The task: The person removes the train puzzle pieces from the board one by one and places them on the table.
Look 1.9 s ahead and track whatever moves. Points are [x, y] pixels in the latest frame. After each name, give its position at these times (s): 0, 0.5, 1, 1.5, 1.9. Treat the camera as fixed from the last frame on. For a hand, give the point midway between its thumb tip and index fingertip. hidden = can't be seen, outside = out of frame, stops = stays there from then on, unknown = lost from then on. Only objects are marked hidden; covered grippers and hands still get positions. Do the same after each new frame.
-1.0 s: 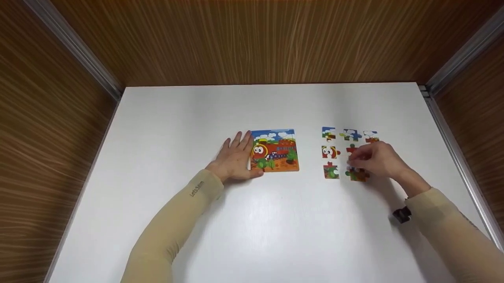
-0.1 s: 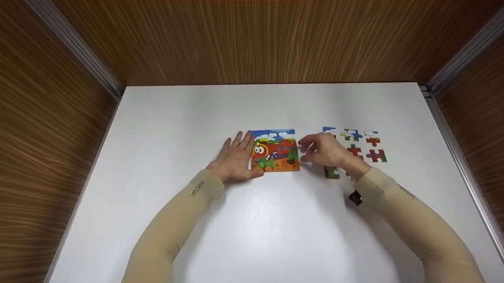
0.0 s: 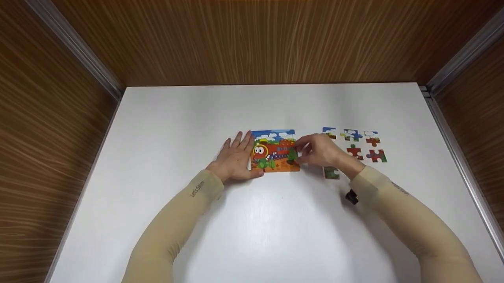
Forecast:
right hand: [299, 153] [290, 158] [291, 159] [295, 151] [297, 152]

